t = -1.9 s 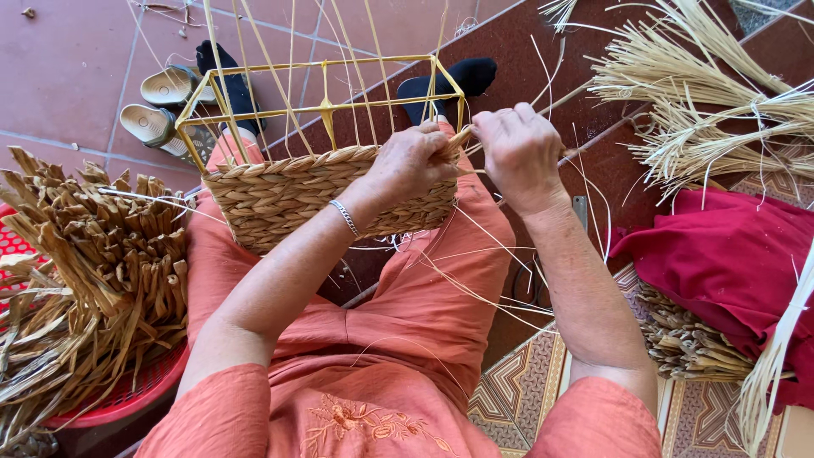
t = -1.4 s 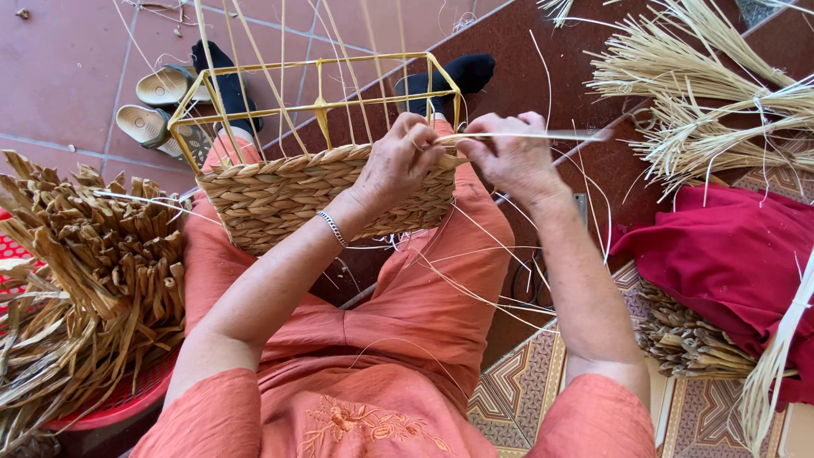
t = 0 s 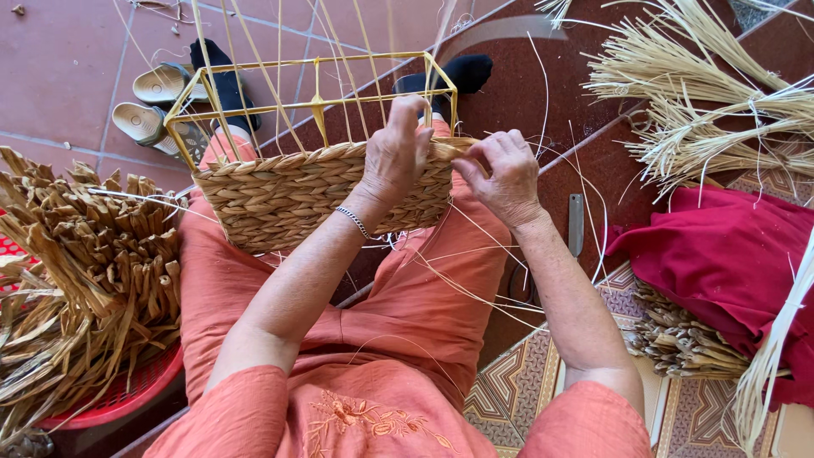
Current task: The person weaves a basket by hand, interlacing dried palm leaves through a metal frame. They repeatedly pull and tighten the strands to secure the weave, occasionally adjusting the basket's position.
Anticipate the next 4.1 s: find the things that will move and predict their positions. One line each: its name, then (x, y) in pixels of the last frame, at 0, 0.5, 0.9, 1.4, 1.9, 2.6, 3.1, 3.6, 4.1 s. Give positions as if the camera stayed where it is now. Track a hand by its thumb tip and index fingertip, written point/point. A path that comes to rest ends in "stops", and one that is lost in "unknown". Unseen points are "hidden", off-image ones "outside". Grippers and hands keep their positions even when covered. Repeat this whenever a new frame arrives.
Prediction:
left hand: (428, 131)/(423, 108) (437, 154)/(448, 128) (436, 118)/(426, 102) (444, 126)/(438, 111) (443, 135)/(441, 135) (269, 197)/(275, 188) (191, 158)/(198, 156) (194, 132)/(211, 144) (198, 132)/(214, 144)
right hand: (454, 163)/(473, 154) (498, 147)/(497, 147) (461, 127)/(473, 123) (462, 148)/(467, 146) (450, 108)/(442, 92) (493, 107)/(486, 93) (483, 115)/(479, 109) (548, 82)/(531, 93) (600, 121)/(566, 119)

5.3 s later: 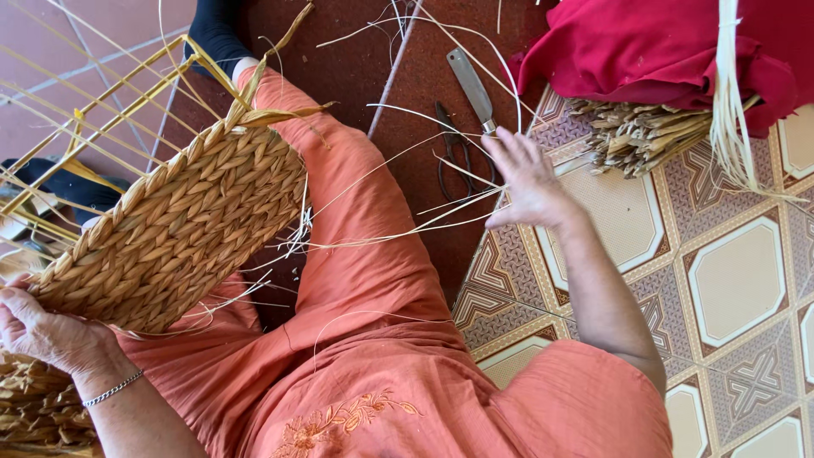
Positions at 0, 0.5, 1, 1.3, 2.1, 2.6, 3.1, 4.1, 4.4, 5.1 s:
long white rattan strand: hidden hidden hidden hidden hidden hidden hidden (509, 36) (509, 36) (493, 17)
loose bunch of thin white strands: (464, 204) (495, 56) (507, 70) (510, 74) (511, 80) (497, 62) (501, 63) (506, 73) (499, 67) (503, 62)
left hand: outside/(21, 281) (1, 289)/(30, 277) (4, 282)/(21, 268) (5, 277)/(26, 265) (21, 286)/(11, 289) (57, 254)/(12, 246) (85, 241)/(48, 219) (122, 222)/(107, 208) (124, 225)/(112, 215) (166, 195)/(161, 188)
right hand: (492, 220)/(489, 131) (511, 90)/(528, 78) (527, 65)/(530, 62) (541, 76)/(545, 71) (555, 109)/(555, 109) (495, 113)/(506, 112) (514, 110)/(520, 109) (531, 95)/(526, 98) (507, 98)/(514, 98) (484, 33)/(483, 26)

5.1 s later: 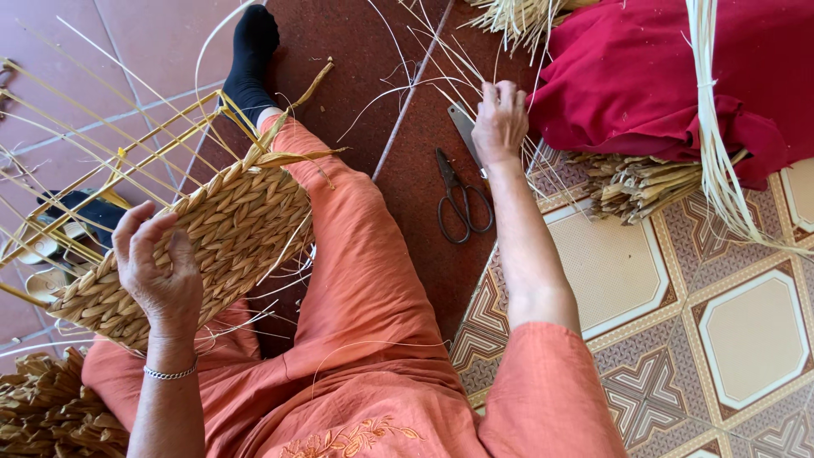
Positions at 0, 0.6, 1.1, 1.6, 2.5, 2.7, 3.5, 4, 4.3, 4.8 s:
woven basket on yellow metal frame: (165, 229) (165, 229) (165, 229) (178, 228) (171, 220) (175, 222) (179, 222) (179, 217) (175, 222) (180, 225)
long white rattan strand: (490, 79) (534, 82) (545, 59) (410, 59) (364, 74) (324, 80) (237, 67) (238, 64) (232, 72) (243, 77)
left hand: (179, 230)/(175, 223) (198, 227)/(199, 223) (225, 207)/(223, 200) (302, 160)/(304, 134) (250, 86)/(265, 88) (221, 94)/(245, 105) (282, 105)/(275, 109) (299, 116)/(291, 117) (272, 130)/(264, 124) (224, 180)/(245, 177)
right hand: (483, 92)/(483, 86) (528, 93)/(532, 82) (537, 76)/(540, 68) (399, 110)/(398, 103) (359, 114)/(361, 94) (329, 136)/(322, 115) (281, 153)/(274, 138) (280, 157)/(281, 149) (276, 136)/(277, 122) (274, 113)/(273, 106)

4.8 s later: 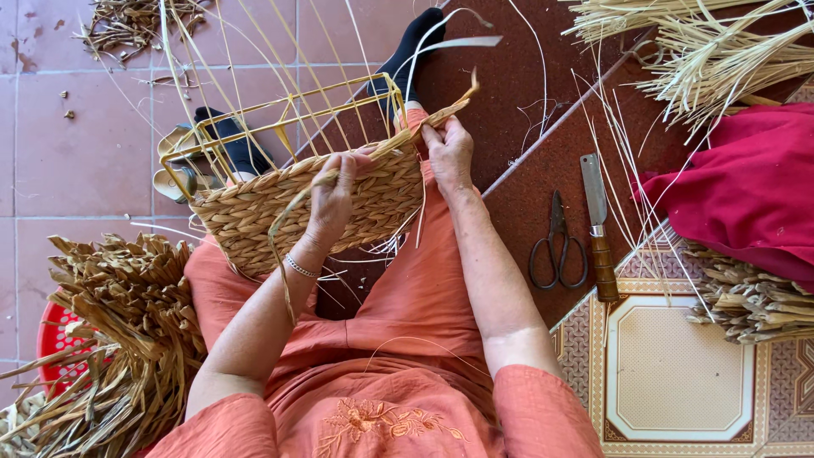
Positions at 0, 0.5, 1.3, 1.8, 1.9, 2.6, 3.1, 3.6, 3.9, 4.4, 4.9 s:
woven basket on yellow metal frame: (300, 181) (301, 180) (304, 179) (312, 182) (316, 178) (336, 141) (340, 140) (310, 170) stops
long white rattan strand: (411, 74) (414, 69) (409, 67) (408, 66) (410, 64) (432, 38) (438, 38) (431, 60) (424, 67) (419, 62) (414, 58)
long dried brown leaf strip: hidden hidden hidden hidden hidden (113, 288) (120, 271) (262, 223) (273, 222) (268, 225) (265, 230)
left hand: (355, 157)/(372, 160) (398, 141)/(408, 119) (395, 156)/(382, 129) (315, 156)/(309, 154) (305, 154)/(299, 148) (113, 292)/(102, 293) (134, 257)/(127, 252) (401, 133)/(394, 122) (406, 135)/(409, 117) (405, 126)/(399, 120) (396, 120)/(389, 124)
right hand: (418, 113)/(420, 106) (405, 101)/(402, 96) (413, 114)/(409, 102) (413, 119)/(415, 100) (419, 115)/(418, 100) (441, 87)/(445, 72) (446, 92)/(449, 77) (441, 122)/(443, 105) (422, 135)/(430, 108) (413, 124)/(406, 112) (412, 110)/(411, 102)

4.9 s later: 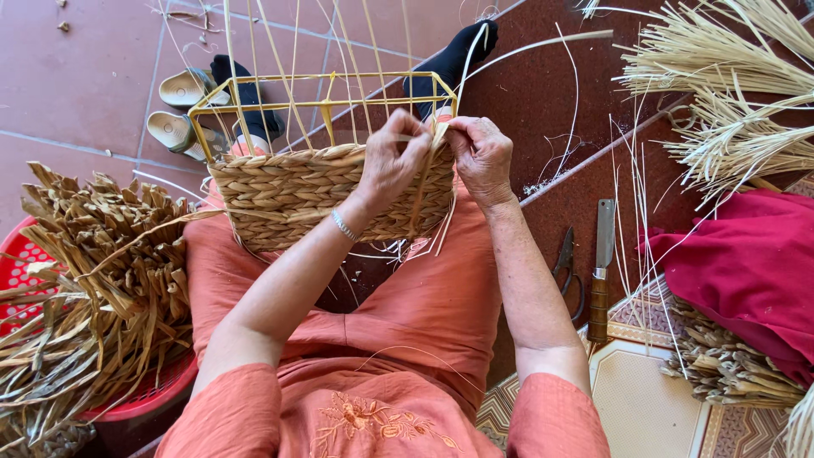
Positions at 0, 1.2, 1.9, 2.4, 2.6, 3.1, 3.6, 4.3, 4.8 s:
long dried brown leaf strip: (273, 215) (278, 212) (305, 217) (321, 221) (316, 217) (279, 126) (304, 103) (304, 127) (306, 148)
left hand: (429, 134)/(422, 136) (403, 168)/(388, 108) (362, 163)/(353, 161) (387, 195)/(385, 179) (380, 193)/(382, 184) (368, 150)/(383, 139) (420, 112)/(416, 112) (411, 177)/(418, 176) (352, 139)/(352, 133)
right hand: (448, 127)/(449, 120) (438, 134)/(431, 132) (432, 128)/(440, 128) (434, 123)/(462, 122) (430, 125)/(430, 121) (426, 138)/(425, 126) (430, 134)/(427, 123) (423, 131)/(425, 123) (412, 134)/(416, 136)

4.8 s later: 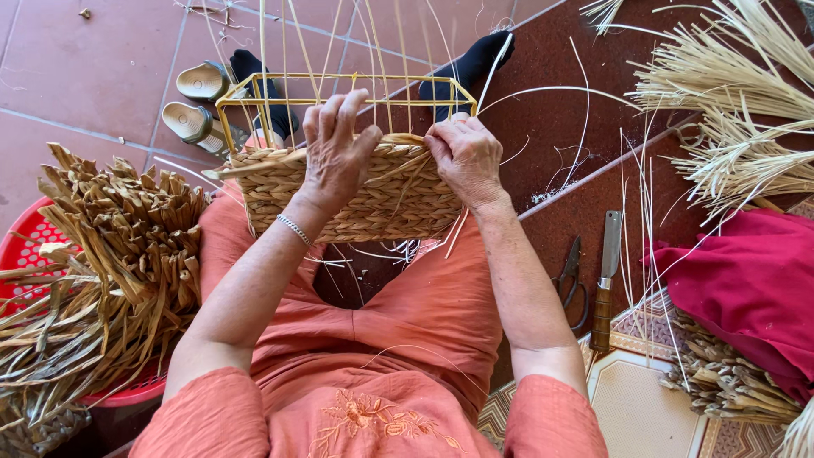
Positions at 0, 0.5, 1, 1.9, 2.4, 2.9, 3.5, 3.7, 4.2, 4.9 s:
long dried brown leaf strip: (324, 146) (329, 156) (318, 172) (314, 173) (316, 179) (328, 181) (316, 148) (314, 124) (313, 125) (313, 151)
left hand: (369, 140)/(370, 134) (351, 163)/(343, 153) (387, 169)/(388, 159) (381, 112)/(393, 113) (364, 146)/(360, 141) (323, 153)/(317, 153) (338, 153)/(344, 137) (386, 182)/(394, 168) (342, 123)/(360, 129) (341, 156)/(331, 150)
right hand: (428, 139)/(432, 141) (431, 129)/(448, 118) (429, 144)/(422, 128) (429, 129)/(425, 124) (417, 140)/(415, 139) (414, 128)/(427, 112) (406, 148)/(403, 137) (409, 132)/(410, 131) (407, 128)/(409, 127) (403, 125)/(407, 120)

